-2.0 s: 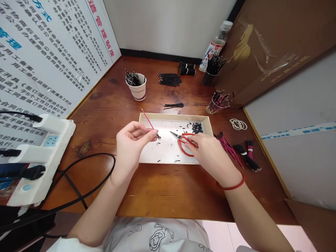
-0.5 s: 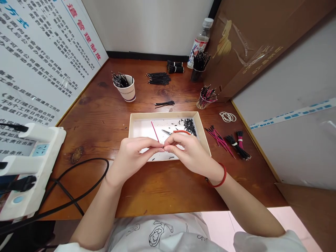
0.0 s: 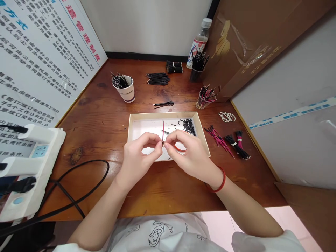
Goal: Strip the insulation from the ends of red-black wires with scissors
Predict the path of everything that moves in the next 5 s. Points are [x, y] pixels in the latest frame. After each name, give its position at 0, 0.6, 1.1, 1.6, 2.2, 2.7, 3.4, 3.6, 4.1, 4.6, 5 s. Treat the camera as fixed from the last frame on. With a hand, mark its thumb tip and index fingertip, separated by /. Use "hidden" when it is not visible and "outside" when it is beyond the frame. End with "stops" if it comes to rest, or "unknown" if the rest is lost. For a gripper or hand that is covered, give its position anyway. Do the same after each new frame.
red wire with black end: [163, 134] [163, 133] [165, 135] [171, 148] [168, 133] [170, 129] [175, 136] [231, 82] hidden hidden hidden
red wire with black end: hidden hidden hidden hidden hidden hidden hidden hidden hidden [199, 133] [158, 138]
left hand: [159, 142]/[160, 145] [161, 145]/[159, 155] [164, 148]/[166, 157] [157, 141]/[154, 159] [162, 136]/[160, 151] [170, 144]/[161, 159] [169, 148]/[165, 159] [171, 150]/[171, 154] [171, 154]/[169, 159] [167, 142]/[165, 139] [156, 140]/[158, 142]
right hand: [166, 144]/[168, 149] [166, 146]/[166, 151] [169, 150]/[169, 158] [173, 150]/[181, 156] [169, 141]/[168, 148] [174, 139]/[171, 148] [178, 127]/[179, 130] [224, 85]/[219, 88] [213, 129]/[218, 134] [200, 120]/[202, 127] [174, 136]/[178, 138]

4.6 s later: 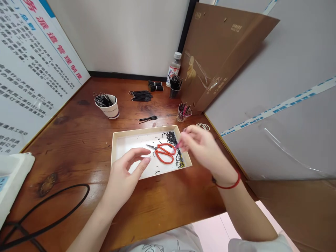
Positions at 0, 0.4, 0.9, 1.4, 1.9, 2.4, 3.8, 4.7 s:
red-handled scissors: [160, 150] [158, 150] [161, 151] [161, 157] [162, 159] stops
red wire with black end: [177, 146] [143, 153] [141, 157] [142, 159] [143, 157] stops
left hand: [150, 157]/[149, 154] [141, 155]/[143, 157] [138, 161]/[141, 163] [136, 162]/[141, 163] [136, 161]/[143, 160] stops
right hand: [177, 134]/[180, 140] [159, 149]/[162, 150] [161, 154]/[162, 147] [162, 159]/[166, 159] [163, 160]/[168, 161] [163, 161]/[168, 162] [162, 158]/[167, 159] [161, 159]/[166, 158]

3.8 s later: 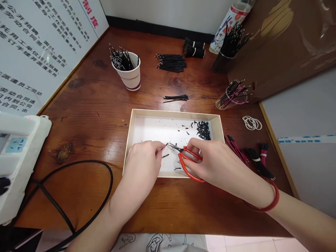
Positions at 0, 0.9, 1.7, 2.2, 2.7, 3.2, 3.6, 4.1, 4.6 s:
red-handled scissors: [185, 154] [184, 154] [192, 157] [183, 145] stops
red wire with black end: [163, 147] [164, 147] [164, 149] [162, 159] [169, 167] [168, 179] [167, 173] [171, 180] [178, 157]
red wire with black end: [164, 157] [163, 158] [162, 161] [159, 172] stops
left hand: [158, 149]/[164, 151] [156, 150]/[163, 153] [164, 150]/[167, 153] [169, 150]/[166, 150] [173, 157]/[176, 160] [177, 159]/[177, 161] [175, 160]/[175, 164] [183, 160]/[179, 165] [179, 157]/[178, 165]
right hand: [189, 157]/[196, 160] [187, 156]/[198, 160] [190, 159]/[203, 164] [177, 146]/[171, 146] [176, 154]/[171, 157] [177, 155]/[173, 159] [175, 159]/[175, 162] [181, 161]/[183, 164] [181, 159]/[178, 160]

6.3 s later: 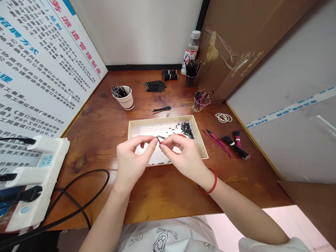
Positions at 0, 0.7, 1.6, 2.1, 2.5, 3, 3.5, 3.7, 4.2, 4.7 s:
red wire with black end: [159, 141] [159, 142] [159, 144] [159, 144] [160, 144] [160, 144] [160, 146] [161, 143] [166, 146] [165, 141]
left hand: [155, 140]/[157, 141] [153, 142]/[156, 144] [158, 144]/[160, 147] [160, 145]/[161, 148] [160, 139]/[161, 146] [161, 141]/[160, 145] [162, 144]/[160, 149] [161, 141]/[160, 148] [166, 144]/[165, 152] [162, 142]/[162, 149]
right hand: [161, 145]/[160, 149] [165, 144]/[161, 151] [160, 144]/[160, 148] [160, 144]/[160, 147] [158, 145]/[158, 147] [158, 146]/[160, 144] [160, 144]/[162, 147] [165, 142]/[164, 147] [167, 143]/[167, 149] [164, 137]/[165, 140]

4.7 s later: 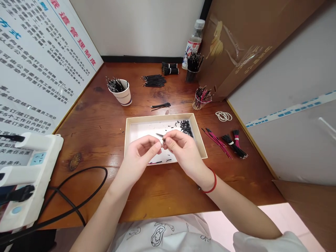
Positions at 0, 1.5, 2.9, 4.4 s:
red-handled scissors: [169, 138] [169, 151] [169, 153] [173, 138]
red wire with black end: [164, 141] [148, 127] [151, 130] [162, 135]
left hand: [161, 141]/[161, 149] [150, 130]/[148, 127] [148, 133]/[152, 132] [159, 137]/[160, 140]
right hand: [164, 137]/[164, 140] [155, 158]/[164, 155] [156, 163]/[165, 157] [163, 137]/[165, 140]

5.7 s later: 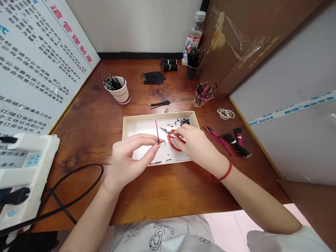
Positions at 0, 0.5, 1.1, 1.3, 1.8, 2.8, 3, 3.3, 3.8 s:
red-handled scissors: [173, 137] [176, 125] [172, 152] [172, 152] [169, 154] [171, 139] [171, 141] hidden hidden
red wire with black end: [158, 133] [150, 124] [144, 118] [144, 117] [142, 114] [145, 121] [146, 122] [148, 126] [146, 127]
left hand: [155, 146]/[160, 148] [147, 141]/[151, 144] [146, 135]/[149, 138] [145, 135]/[148, 138] [145, 134]/[150, 138] [150, 138]/[154, 144] [151, 140]/[157, 143] [152, 142]/[158, 146] [152, 146]/[157, 152]
right hand: [174, 137]/[174, 138] [174, 132]/[178, 131] [167, 155]/[170, 161] [166, 155]/[169, 162] [156, 159]/[166, 160] [167, 136]/[165, 137] [157, 142]/[154, 144] [163, 139]/[163, 146] [158, 141]/[161, 151]

